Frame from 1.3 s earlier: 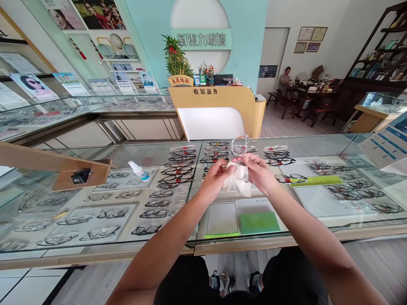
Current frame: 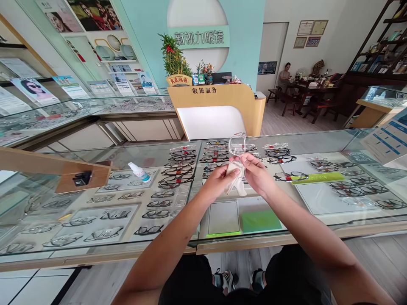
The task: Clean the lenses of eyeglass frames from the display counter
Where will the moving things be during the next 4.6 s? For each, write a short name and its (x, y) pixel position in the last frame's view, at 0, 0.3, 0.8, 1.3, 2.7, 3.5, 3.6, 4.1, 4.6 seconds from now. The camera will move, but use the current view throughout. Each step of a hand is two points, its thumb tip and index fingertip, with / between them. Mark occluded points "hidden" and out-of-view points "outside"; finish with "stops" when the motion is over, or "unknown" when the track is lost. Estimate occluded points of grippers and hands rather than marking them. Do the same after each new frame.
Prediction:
left hand: (241, 171)/(240, 172) (240, 172)/(240, 173) (243, 176)/(239, 162) (245, 179)/(240, 171) (235, 166)/(237, 168) (235, 166)/(235, 167) (233, 165)/(237, 166) (241, 172)/(239, 165) (229, 162)/(233, 169)

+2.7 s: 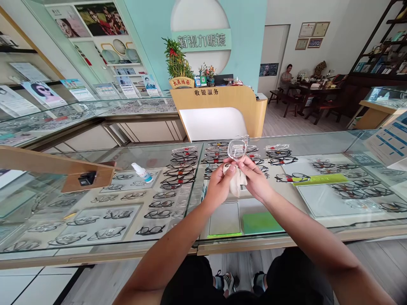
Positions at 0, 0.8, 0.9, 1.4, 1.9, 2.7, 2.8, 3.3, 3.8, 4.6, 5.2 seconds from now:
clear-framed eyeglasses: (237, 157) (238, 157) (238, 157) (238, 157) (242, 154) (235, 173) (235, 174) (233, 177) stops
beige cleaning cloth: (235, 179) (235, 178) (236, 178) (235, 177) (235, 177) (225, 168) (225, 168) (224, 174) (225, 169) stops
left hand: (236, 166)/(238, 169) (236, 167)/(236, 168) (233, 165)/(238, 167) (242, 172)/(240, 166) (230, 162)/(234, 170) (227, 165)/(228, 163) (230, 169)/(230, 161) (227, 162)/(225, 169) (232, 173)/(228, 164) (231, 170)/(227, 166) (225, 168)/(226, 165)
right hand: (239, 162)/(236, 167) (238, 163)/(235, 165) (239, 162)/(236, 165) (240, 160)/(238, 166) (247, 156)/(246, 163) (235, 170)/(236, 174) (235, 170)/(236, 174) (230, 178)/(228, 181) (234, 174)/(234, 178) (232, 176)/(231, 181) (233, 174)/(231, 180)

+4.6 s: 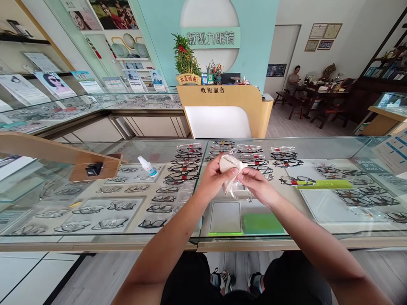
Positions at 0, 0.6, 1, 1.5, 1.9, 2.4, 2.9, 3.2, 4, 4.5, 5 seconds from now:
clear-framed eyeglasses: (238, 177) (241, 179) (234, 182) (252, 160) (251, 159) (264, 110) (250, 127) (250, 107) (243, 90) stops
beige cleaning cloth: (230, 168) (232, 168) (230, 169) (223, 161) (220, 165) (219, 132) (226, 135) (210, 120) (198, 117) (201, 116) (202, 118)
left hand: (238, 169)/(233, 165) (232, 166)/(232, 164) (225, 156)/(227, 165) (210, 145)/(222, 146) (217, 142)/(223, 150) (257, 142)/(239, 82) (248, 141)/(246, 101) (242, 121)/(218, 80) (226, 111)/(189, 62) (228, 110)/(194, 67) (227, 112)/(194, 75)
right hand: (238, 175)/(236, 180) (240, 173)/(237, 180) (232, 178)/(231, 183) (256, 157)/(252, 163) (257, 158)/(254, 165) (283, 114)/(276, 134) (262, 129)/(263, 144) (280, 107)/(277, 89) (261, 114)/(285, 68) stops

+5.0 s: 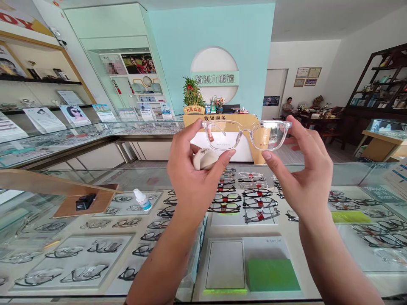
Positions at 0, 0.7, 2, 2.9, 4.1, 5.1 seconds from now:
beige cleaning cloth: (205, 159) (208, 162) (208, 163) (210, 164) (213, 160) (216, 160)
left hand: (230, 152)/(200, 122) (234, 154)/(202, 123) (236, 155)/(208, 127) (237, 155)/(207, 126) (239, 153)/(203, 124) (241, 153)/(210, 127)
right hand: (266, 155)/(285, 116) (264, 154)/(279, 118) (265, 154)/(273, 121) (266, 154)/(271, 122) (261, 158)/(283, 120) (266, 158)/(289, 121)

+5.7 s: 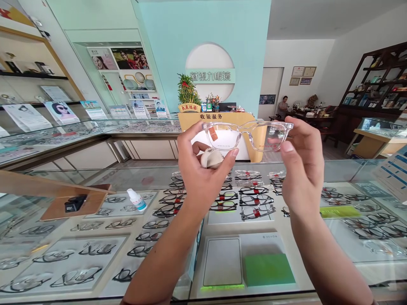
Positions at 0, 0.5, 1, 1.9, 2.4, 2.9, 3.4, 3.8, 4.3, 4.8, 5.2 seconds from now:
clear-framed eyeglasses: (245, 135) (251, 140) (250, 138) (247, 137) (260, 140) (284, 131) (276, 173) (299, 199) (296, 200) stops
beige cleaning cloth: (211, 158) (216, 163) (215, 157) (219, 168) (229, 185) (220, 177) (196, 174) (194, 171) (197, 171) (198, 180) (200, 193)
left hand: (239, 151)/(205, 125) (242, 156)/(208, 127) (243, 153)/(210, 123) (229, 141)/(219, 135) (233, 143)/(246, 150) (227, 127)/(229, 146) (199, 121)/(205, 138) (188, 110)/(202, 135) (196, 114)/(204, 137) (208, 128)/(216, 141) (217, 160)/(224, 151)
right hand: (283, 145)/(285, 121) (296, 131)/(279, 129) (294, 132)/(279, 129) (283, 139)/(273, 136) (255, 156)/(253, 152) (281, 146)/(282, 144) (282, 179)/(286, 178) (299, 201)/(298, 201) (299, 202)/(296, 202) (295, 189)/(291, 189) (294, 188)/(290, 187)

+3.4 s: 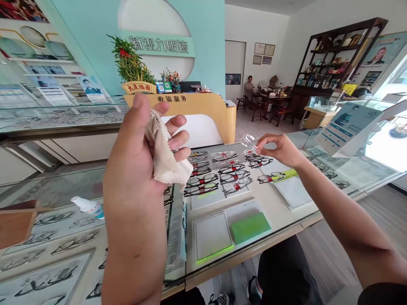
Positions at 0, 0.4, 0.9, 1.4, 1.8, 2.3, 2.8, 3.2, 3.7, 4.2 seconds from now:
clear-framed eyeglasses: (251, 145) (269, 168) (267, 168) (272, 171) stops
beige cleaning cloth: (167, 154) (164, 152) (168, 152) (171, 159) (177, 173) (206, 165) (204, 180) (204, 186) (199, 177) (202, 178)
black-framed eyeglasses: hidden hidden hidden hidden (263, 158) (235, 147) (215, 166) (212, 169) (214, 171) (218, 173)
left hand: (157, 83)/(169, 113) (138, 69)/(165, 110) (150, 78)/(168, 111) (172, 92)/(185, 114) (191, 132)/(197, 127) (221, 131)/(217, 142) unknown
right hand: (255, 152)/(258, 151) (269, 170)/(268, 170) (269, 171)/(266, 172) (265, 162)/(262, 162) (264, 161)/(261, 161) (241, 149)/(234, 145) (226, 172)/(215, 166) (223, 176)/(210, 171) (220, 173)/(219, 169) (221, 171)/(221, 172)

